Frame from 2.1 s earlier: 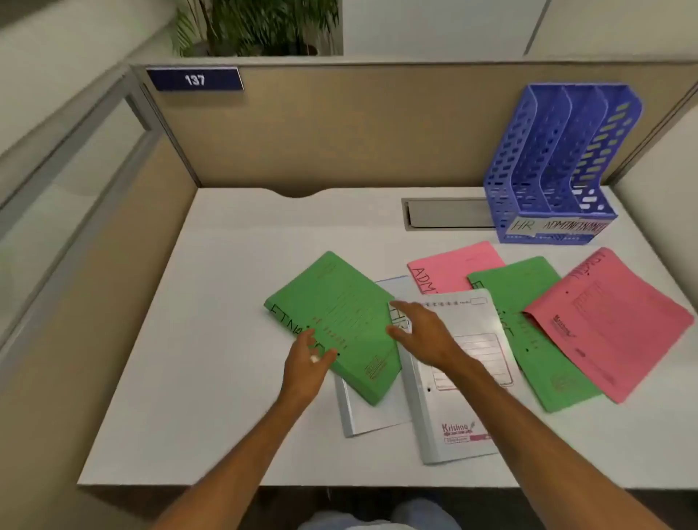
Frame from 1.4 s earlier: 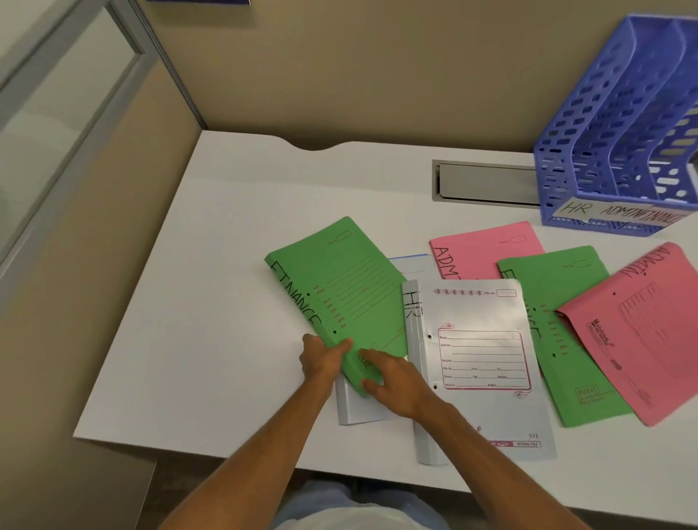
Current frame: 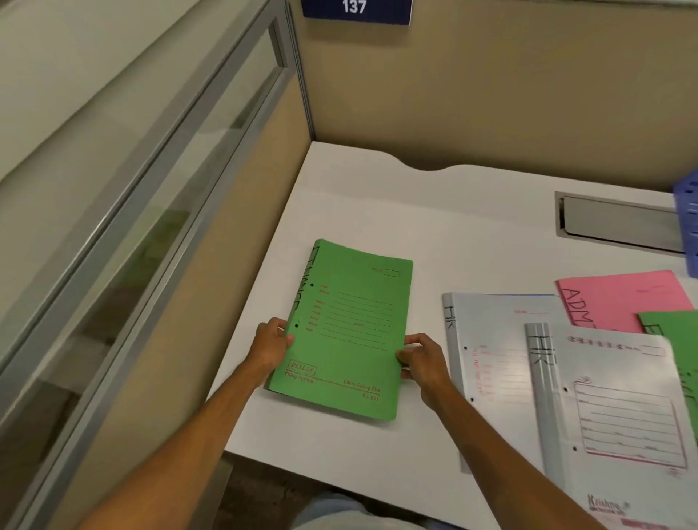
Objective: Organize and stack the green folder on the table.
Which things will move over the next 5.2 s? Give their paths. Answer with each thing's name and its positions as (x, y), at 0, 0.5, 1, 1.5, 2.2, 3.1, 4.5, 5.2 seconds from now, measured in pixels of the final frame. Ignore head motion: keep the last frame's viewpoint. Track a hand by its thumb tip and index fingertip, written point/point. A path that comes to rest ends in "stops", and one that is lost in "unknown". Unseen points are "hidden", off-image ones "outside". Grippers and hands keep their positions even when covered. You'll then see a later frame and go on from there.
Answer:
green Finance folder: (347, 326) (336, 323) (308, 316) stops
green Finance folder: (683, 355) (683, 355) (683, 355) (683, 355) (691, 387) outside (499, 324) (369, 339)
left hand: (287, 337)/(288, 331) (278, 339)/(276, 333) (341, 331)/(335, 312) (525, 378)/(523, 359) (682, 508)/(666, 430) (681, 466)/(652, 406) (468, 355)/(463, 341) (326, 355)/(314, 343)
right hand: (402, 357)/(400, 349) (380, 352)/(382, 343) (428, 363)/(432, 353) (611, 418)/(606, 405) outside outside (605, 374)/(599, 359) (422, 365)/(426, 349)

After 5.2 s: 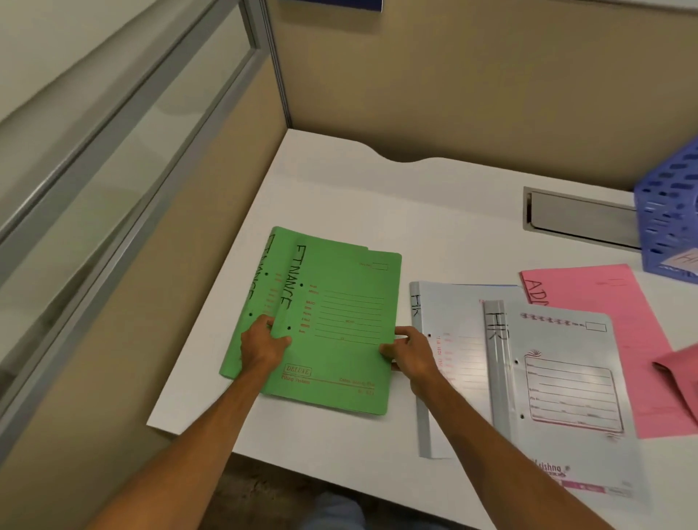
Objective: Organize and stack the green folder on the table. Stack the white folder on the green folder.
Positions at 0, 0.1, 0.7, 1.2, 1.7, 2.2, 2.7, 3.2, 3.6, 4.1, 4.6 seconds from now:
green Finance folder: (336, 326) (336, 326) (291, 310) stops
white HR folder with blue edge: (456, 355) (456, 355) (456, 355) (469, 360) (455, 334) (389, 320) (361, 327) (328, 311) stops
white Krishna HR folder: (565, 396) (565, 396) (565, 396) (565, 396) (565, 396) (565, 396) (565, 396) (565, 396) (565, 396) (563, 402) (543, 374)
left hand: (289, 340)/(278, 328) (288, 340)/(277, 329) (379, 359)/(382, 347) (451, 385)/(431, 369) (426, 331)/(419, 316) (343, 323)/(338, 306) (318, 330)/(305, 315) (336, 336)/(321, 310) (475, 384)/(455, 360) (541, 422)/(509, 414) (515, 390)/(498, 375)
right hand: (384, 350)/(389, 335) (380, 350)/(386, 336) (439, 363)/(439, 348) (465, 380)/(464, 355) (464, 357)/(470, 326) (439, 340)/(442, 331) (405, 343)/(410, 341) (422, 349)/(431, 333) (530, 380)/(540, 359) (609, 423)/(631, 415) (596, 399)/(605, 388)

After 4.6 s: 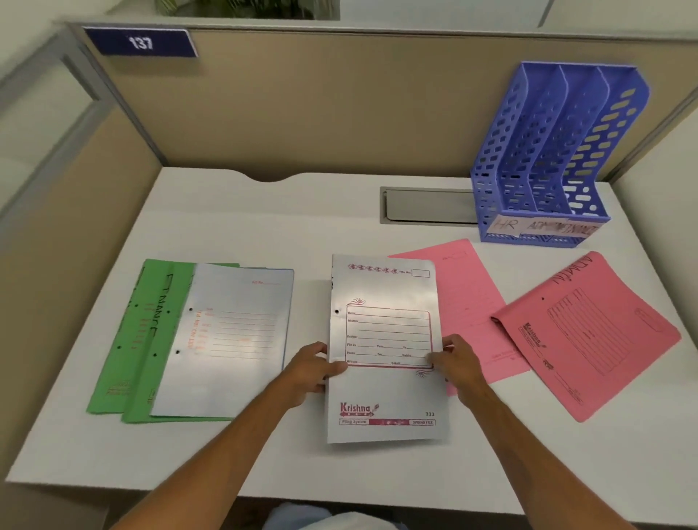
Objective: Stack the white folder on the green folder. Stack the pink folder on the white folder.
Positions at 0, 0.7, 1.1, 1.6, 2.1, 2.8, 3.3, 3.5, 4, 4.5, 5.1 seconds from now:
white Krishna HR folder: (387, 345) (263, 331) (252, 336) stops
light pink Admin folder: (467, 306) (467, 306) (467, 306) (467, 306) (467, 306) (451, 314) (433, 303) (409, 295) (369, 314) (322, 339) (309, 339)
left hand: (345, 362)/(337, 353) (222, 350)/(211, 348) (216, 350)/(200, 349) (223, 344)/(201, 329) (364, 349)/(354, 334) (458, 351)/(422, 349) (412, 335)/(396, 319) (385, 327)/(371, 308) (342, 346)/(327, 330) (282, 374)/(278, 361) (266, 372)/(248, 366)
right hand: (426, 357)/(435, 346) (309, 344)/(317, 338) (298, 350)/(303, 350) (314, 351)/(326, 342) (426, 350)/(432, 333) (476, 364)/(465, 335) (481, 339)/(467, 325) (463, 327)/(462, 307) (420, 328)/(410, 319) (366, 362)/(372, 343) (345, 360)/(352, 349)

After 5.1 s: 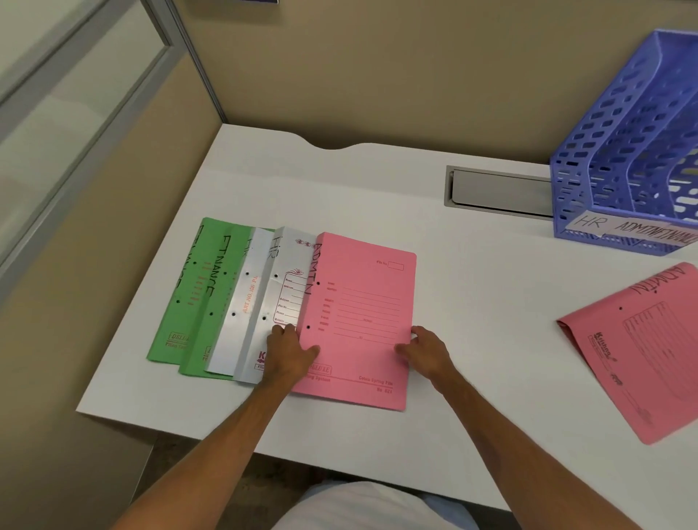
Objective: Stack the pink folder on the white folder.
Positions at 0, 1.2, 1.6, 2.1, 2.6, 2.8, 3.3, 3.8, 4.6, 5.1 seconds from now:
light pink Admin folder: (356, 317) (331, 311) stops
dark pink Krishna Admin folder: (646, 348) (646, 348) (645, 349) (639, 353) (592, 334) (533, 319) (422, 323) (405, 329) stops
left hand: (319, 346)/(300, 337) (611, 354)/(581, 315) (638, 350)/(598, 320) (644, 349)/(625, 334) (607, 354)/(588, 332) (527, 351)/(513, 325) (393, 372)/(371, 352) (365, 374)/(346, 354) (342, 393)/(325, 369) (371, 392)/(342, 355)
right hand: (400, 345)/(405, 334) outside outside outside (659, 374)/(645, 368) (600, 352)/(585, 347) (477, 329)/(471, 319) (447, 343)/(451, 329) (428, 357)/(426, 342) (404, 390)/(401, 352)

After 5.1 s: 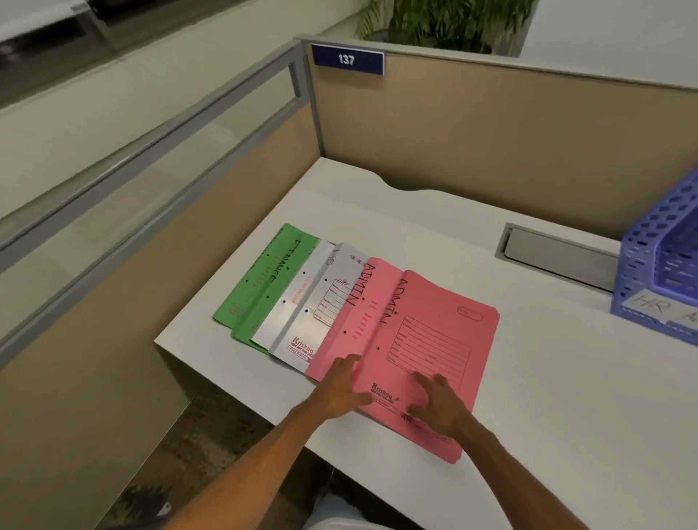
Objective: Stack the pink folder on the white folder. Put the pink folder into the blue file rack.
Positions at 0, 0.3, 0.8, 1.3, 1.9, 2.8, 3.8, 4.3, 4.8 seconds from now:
dark pink Krishna Admin folder: (425, 355) (425, 355) (426, 353) (455, 311) (637, 239) outside outside outside outside
left hand: (375, 393)/(360, 356) (378, 376)/(365, 357) (378, 359)/(380, 343) (420, 318)/(427, 297) (655, 343)/(672, 299) outside outside outside outside
right hand: (406, 404)/(414, 372) (398, 403)/(415, 369) (402, 383)/(416, 367) (443, 301)/(454, 296) (646, 279)/(657, 271) outside outside outside outside

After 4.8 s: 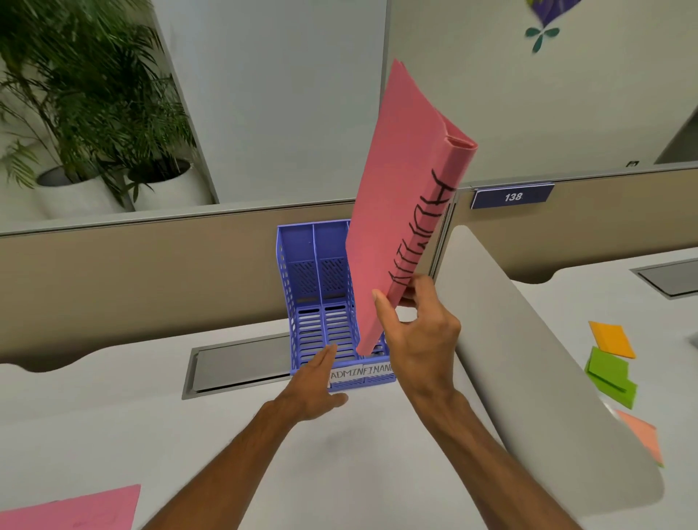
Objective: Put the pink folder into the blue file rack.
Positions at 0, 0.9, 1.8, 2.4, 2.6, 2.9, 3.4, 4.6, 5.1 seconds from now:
dark pink Krishna Admin folder: (401, 208) (418, 203) (350, 207) (367, 239) (359, 250) (353, 266) (356, 288) (349, 289) (349, 289)
left hand: (349, 396)/(334, 342) (344, 412)/(334, 362) (339, 415)/(330, 369) (337, 422)/(332, 382) (333, 424)/(330, 386) (331, 428)/(329, 390) (331, 432)/(329, 395) (262, 480)/(249, 441) outside
right hand: (375, 295)/(398, 277) (398, 266)/(417, 254) (355, 270)/(371, 253) (351, 302)/(372, 290) (346, 317)/(367, 302) (346, 328)/(367, 313) (347, 341)/(372, 326) (312, 441)/(318, 428) outside

